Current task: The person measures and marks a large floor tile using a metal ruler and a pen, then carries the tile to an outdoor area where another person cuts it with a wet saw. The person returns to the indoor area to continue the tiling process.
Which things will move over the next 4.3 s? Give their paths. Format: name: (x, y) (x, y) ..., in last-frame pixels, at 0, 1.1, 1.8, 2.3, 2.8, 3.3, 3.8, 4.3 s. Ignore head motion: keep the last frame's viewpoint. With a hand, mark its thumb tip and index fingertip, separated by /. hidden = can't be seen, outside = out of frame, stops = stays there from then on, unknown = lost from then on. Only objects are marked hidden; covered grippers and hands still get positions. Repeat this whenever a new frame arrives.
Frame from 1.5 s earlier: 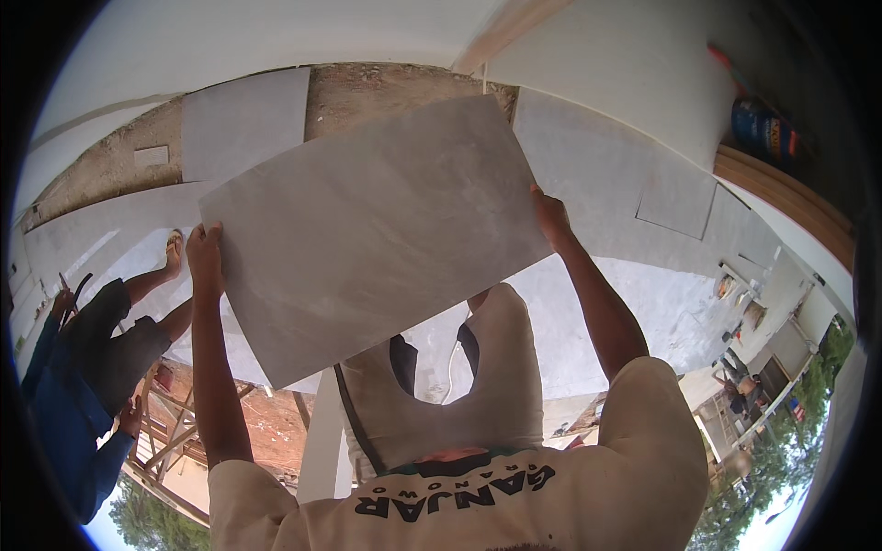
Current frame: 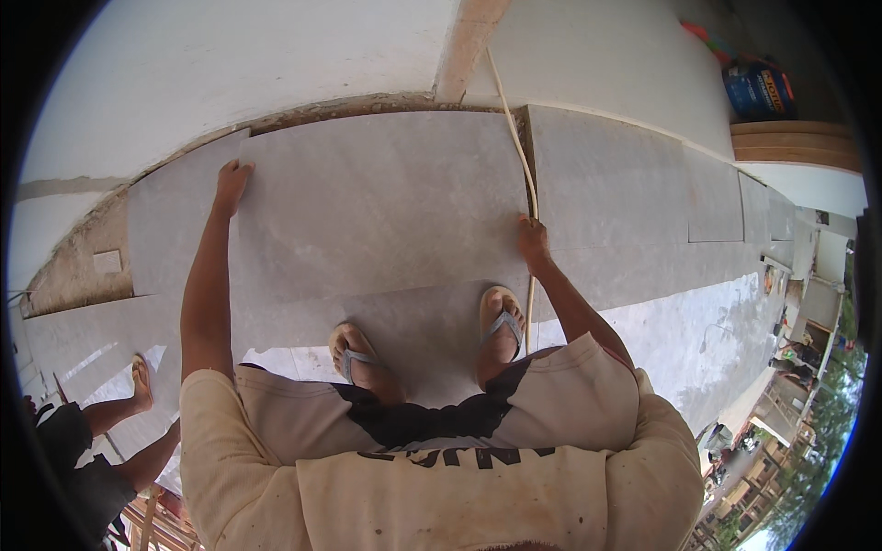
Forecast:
large grey floor tile: (383, 200) (391, 185) stops
left hand: (251, 163)/(247, 165) (277, 143)/(273, 144) (271, 147)/(254, 144) (276, 145)/(253, 143) (279, 161)/(252, 162) (274, 180)/(254, 185) stops
right hand: (523, 216)/(518, 226) (533, 208)/(531, 213) (528, 206)/(523, 214) (530, 206)/(524, 213) (528, 208)/(523, 210) (529, 209)/(529, 205) stops

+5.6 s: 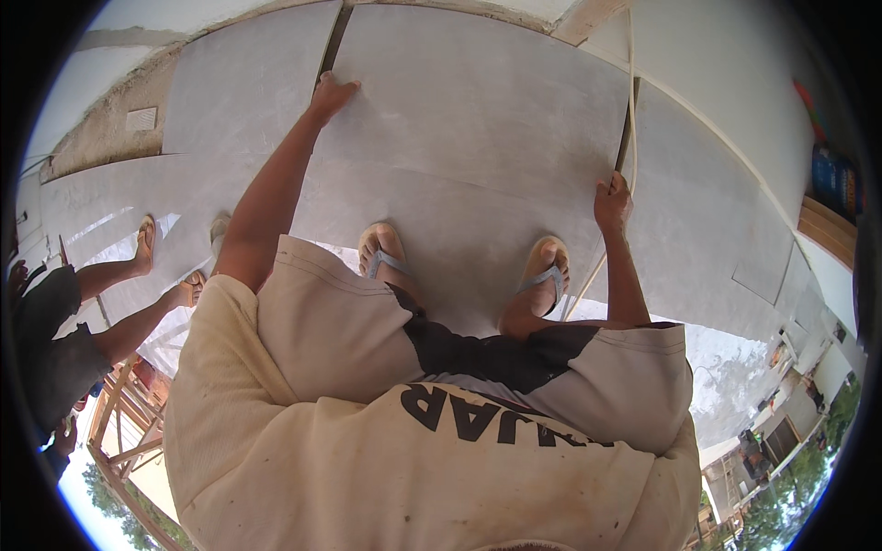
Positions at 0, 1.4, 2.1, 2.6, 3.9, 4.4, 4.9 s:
right hand: (603, 183)/(616, 173) (618, 188)/(622, 179) (596, 193)/(602, 195) (603, 190)/(604, 190) (595, 158)/(612, 161) (600, 156)/(615, 156) (613, 179)/(612, 177)

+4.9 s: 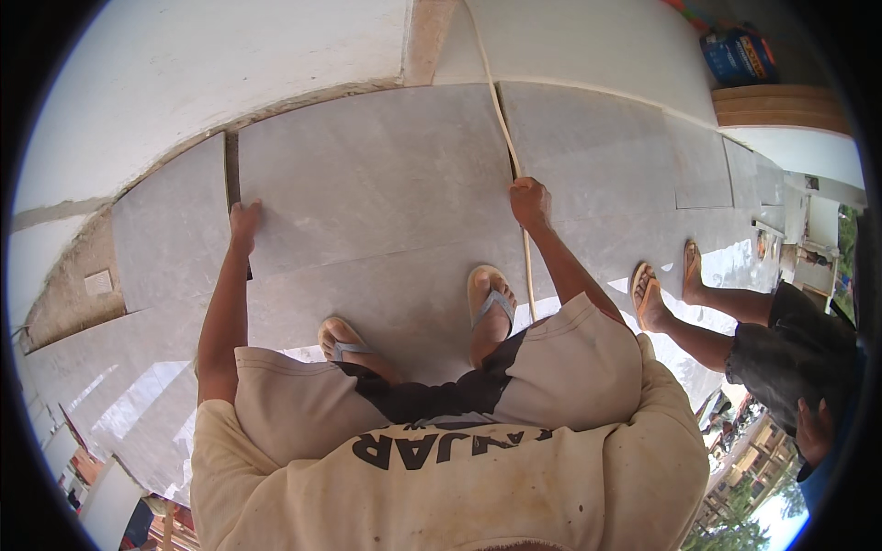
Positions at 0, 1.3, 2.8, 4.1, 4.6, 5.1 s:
left hand: (258, 199)/(240, 202) (261, 206)/(250, 206) (261, 206)/(252, 206) (270, 196)/(268, 190) (205, 445)/(220, 452) (147, 503)/(159, 475)
right hand: (514, 186)/(515, 184) (510, 210)/(518, 212) (517, 206)/(521, 204) (507, 234)/(501, 236) (521, 516)/(518, 494) unknown

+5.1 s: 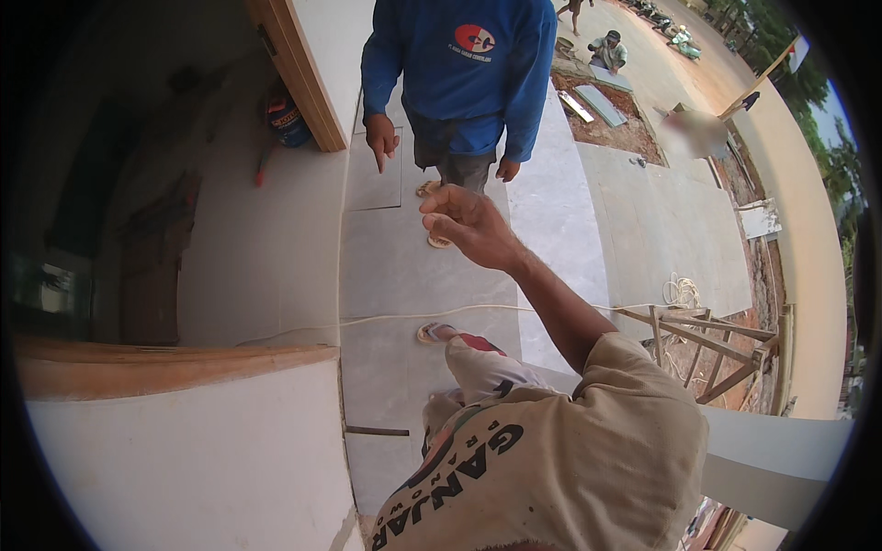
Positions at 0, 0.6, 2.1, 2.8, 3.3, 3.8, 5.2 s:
blue marker pen: hidden hidden (371, 389) (343, 339) (346, 345) stops
left hand: (413, 454)/(418, 456) (461, 445)/(459, 442) (385, 406)/(381, 407) (391, 408)/(388, 412) stops
right hand: (433, 225)/(431, 223) (483, 195)/(405, 223) (382, 402)/(380, 403) (342, 348)/(341, 349) stops

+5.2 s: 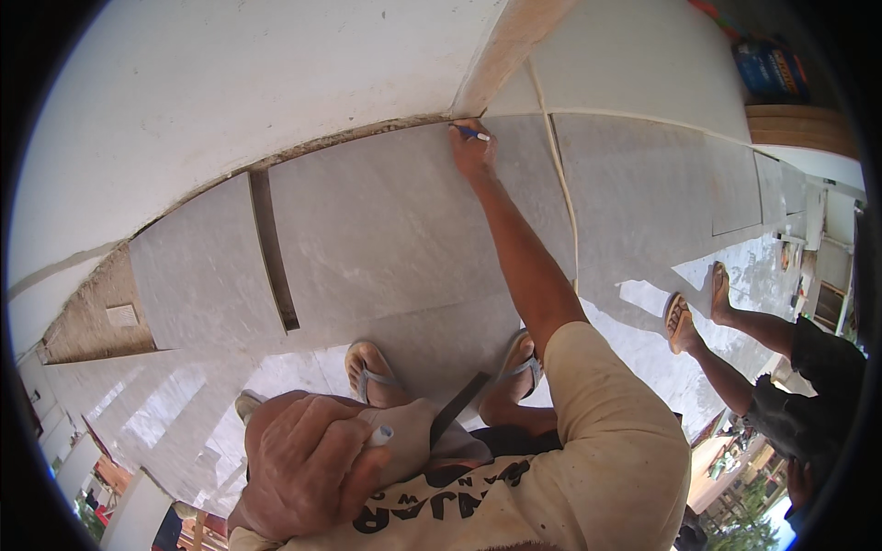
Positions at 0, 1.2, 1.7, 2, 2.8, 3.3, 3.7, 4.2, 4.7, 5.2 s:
large grey floor tile: (413, 218) (413, 218) (413, 218) (413, 218) (413, 218) (426, 205) (427, 201) (427, 205) (423, 209) (422, 211)
blue marker pen: (470, 132) (497, 232) (491, 260) (492, 270) (484, 299) (573, 267) (578, 258) stops
small white marker cap: (380, 435) (382, 427) (445, 256) (450, 265) (466, 285) (570, 246) (574, 239) stops
left hand: (381, 449)/(363, 435) (373, 421)/(355, 405) (444, 264)/(439, 254) (439, 276)/(437, 264) (460, 286)/(462, 270) (301, 231)/(271, 224) (297, 222)/(270, 228) (287, 216)/(273, 227) (282, 215)/(278, 231) (270, 215)/(271, 230)
right hand: (454, 130)/(458, 126) (486, 241)/(481, 235) (509, 283)/(505, 264) (519, 294)/(513, 278) (501, 312)/(496, 304) (568, 277)/(571, 284) (576, 269)/(577, 273) stops

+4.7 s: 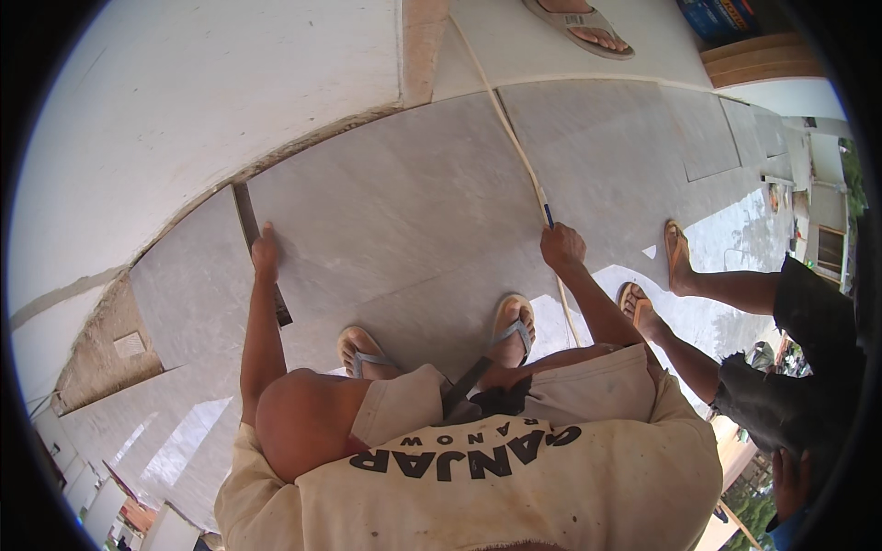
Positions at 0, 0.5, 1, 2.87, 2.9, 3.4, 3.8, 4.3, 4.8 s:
large grey floor tile: (394, 196) (393, 196) (392, 202) (405, 245) (407, 247) (447, 240) (471, 226) stops
blue marker pen: (549, 215) (549, 215) (553, 211) (553, 236) (555, 239) (592, 250) (603, 241) (595, 238) (594, 233)
small white marker cap: (542, 197) (541, 196) (547, 193) (546, 217) (548, 218) (590, 231) (601, 222) (592, 218) (587, 216)
left hand: (268, 221)/(267, 238) (256, 221)/(260, 238) (252, 221)/(253, 239) (246, 269)/(252, 281) (249, 268)/(254, 279) (297, 227)/(297, 237) (322, 210)/(322, 221) stops
right hand: (547, 228)/(554, 234) (548, 227)/(556, 232) (553, 222)/(558, 229) (552, 250)/(552, 263) (555, 253)/(554, 265) (590, 263)/(588, 271) (599, 252)/(598, 259) (593, 249)/(593, 256) (593, 246)/(595, 248)

